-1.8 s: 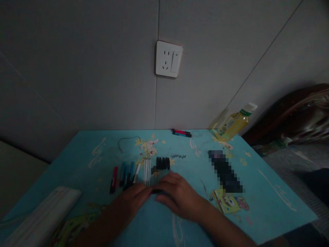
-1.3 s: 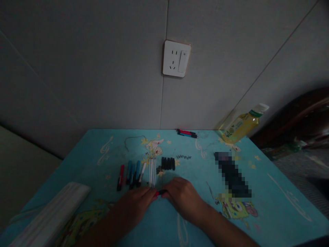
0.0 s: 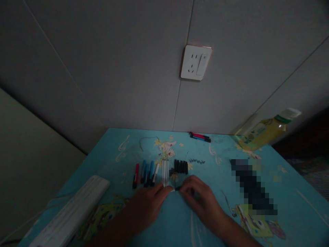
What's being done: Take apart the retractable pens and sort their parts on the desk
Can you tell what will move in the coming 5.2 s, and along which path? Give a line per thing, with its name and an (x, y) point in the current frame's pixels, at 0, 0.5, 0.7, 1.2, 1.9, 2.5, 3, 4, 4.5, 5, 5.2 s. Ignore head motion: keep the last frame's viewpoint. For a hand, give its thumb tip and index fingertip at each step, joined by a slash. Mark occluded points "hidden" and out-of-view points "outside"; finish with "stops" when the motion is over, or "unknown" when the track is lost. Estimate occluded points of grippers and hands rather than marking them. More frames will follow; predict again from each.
black pen grip section: (179, 189) (199, 168) (192, 169) (190, 165) stops
white ink refill: (173, 191) (170, 173) (168, 173) (168, 174) (168, 177) (169, 178) (172, 183) (160, 167) (174, 173) (168, 174) hidden
left hand: (162, 196)/(173, 190) (157, 183)/(164, 177) (157, 182)/(163, 176) (157, 183)/(163, 177) (159, 186)/(163, 179) (159, 185)/(164, 179) (160, 189)/(168, 182) (147, 180)/(155, 173) (162, 189)/(169, 178) (162, 189)/(163, 183) (163, 191)/(165, 187)
right hand: (183, 192)/(181, 194) (201, 173)/(198, 167) (194, 173)/(193, 169) (192, 172)/(190, 166) (192, 174)/(188, 167) (194, 173)/(190, 166) (184, 185)/(180, 178) (174, 177)/(173, 174) (176, 180)/(171, 172) (173, 177)/(167, 169) (169, 185)/(167, 181)

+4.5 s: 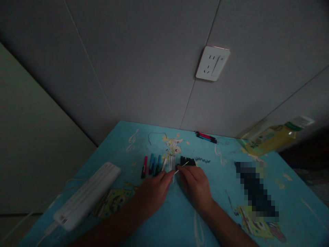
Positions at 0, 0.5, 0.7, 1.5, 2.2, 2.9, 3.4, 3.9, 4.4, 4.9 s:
red pen barrel: hidden (168, 179) (171, 183) (171, 183) (172, 183) (173, 184) (173, 186) (172, 176) (150, 153) (140, 147)
left hand: (169, 182)/(175, 172) (168, 183)/(169, 177) (169, 185)/(170, 181) (164, 181)/(169, 182) (165, 181)/(167, 183) (170, 184)/(172, 183) (168, 184)/(176, 181) (170, 173)/(169, 168) (146, 153)/(141, 146) (144, 149)/(143, 140)
right hand: (182, 175)/(178, 168) (179, 172)/(174, 164) (175, 179)/(172, 175) (173, 180)/(170, 174) (173, 182)/(170, 176) (178, 187)/(171, 176) (177, 192)/(172, 186) (174, 187)/(171, 184) (181, 181)/(175, 179) (184, 154)/(181, 153)

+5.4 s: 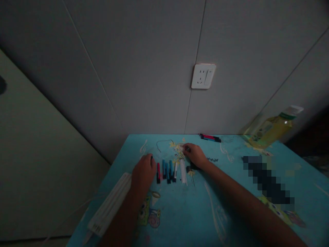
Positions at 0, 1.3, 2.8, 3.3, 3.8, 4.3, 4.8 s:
black pen grip section: hidden (207, 166) (196, 190) (196, 187) stops
left hand: (153, 159)/(154, 156) (170, 169)/(168, 162) (192, 193)/(190, 191) (191, 192)/(189, 189) stops
right hand: (185, 151)/(183, 148) (210, 167)/(205, 163) (201, 194)/(204, 192) (205, 191)/(203, 187) (214, 179)/(208, 176) (225, 163)/(220, 160) (223, 162)/(219, 160)

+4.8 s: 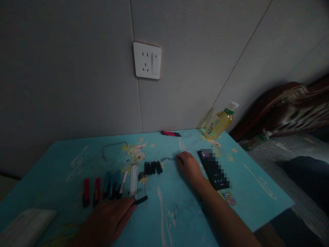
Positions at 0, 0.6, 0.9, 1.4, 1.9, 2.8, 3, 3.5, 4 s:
black pen grip section: (141, 200) (142, 199) (140, 198) (142, 207) (142, 204) (145, 200) (143, 202) (157, 188) (166, 177)
left hand: (133, 210)/(136, 202) (133, 210)/(137, 202) (134, 210)/(137, 203) (135, 208)/(141, 204) (135, 212)/(138, 206) (136, 212)/(141, 205) (135, 212)/(140, 205) (124, 205)/(139, 196) (126, 199)/(134, 182)
right hand: (179, 160)/(176, 158) (180, 159)/(175, 156) (180, 158)/(175, 153) (142, 207)/(147, 208) (142, 212)/(144, 206) (143, 207)/(139, 198) (144, 208)/(137, 204) (156, 194)/(151, 189) (163, 179)/(159, 177)

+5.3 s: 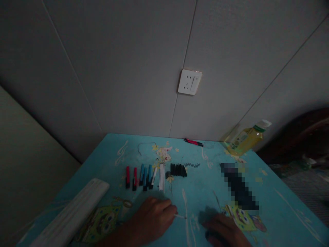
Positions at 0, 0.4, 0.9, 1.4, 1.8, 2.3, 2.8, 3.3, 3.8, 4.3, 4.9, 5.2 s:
white ink refill: (180, 217) (178, 212) (169, 195) (168, 193) (167, 191) (169, 196) (170, 197) (169, 197) (167, 186) (172, 186) (165, 174) (162, 180)
left hand: (171, 214)/(172, 216) (171, 212)/(171, 212) (161, 196)/(164, 191) (159, 194)/(164, 190) (157, 192)/(164, 188) (159, 195)/(164, 196) (160, 197)/(164, 196) (159, 197)/(164, 197) (166, 194)/(166, 194) (163, 190)/(164, 192) (148, 172)/(149, 171) (159, 183)/(161, 176)

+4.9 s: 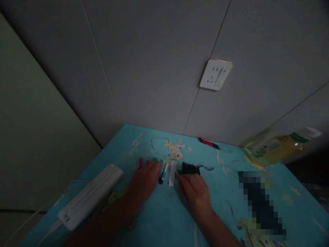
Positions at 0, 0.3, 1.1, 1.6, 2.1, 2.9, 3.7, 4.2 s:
blue pen barrel: hidden hidden hidden hidden hidden (174, 177) (159, 162) (147, 157)
left hand: (160, 168)/(161, 167) (170, 181)/(173, 174) (171, 181)/(173, 173) (171, 184)/(172, 181) (178, 197)/(186, 186) (166, 170)/(164, 167) (156, 163)/(148, 157) (144, 156)/(136, 152)
right hand: (182, 185)/(178, 179) (186, 186)/(181, 183) (186, 190)/(180, 185) (183, 193)/(176, 189) (180, 192)/(180, 181) (185, 184)/(184, 183) (177, 193)/(171, 188) (197, 180)/(193, 174)

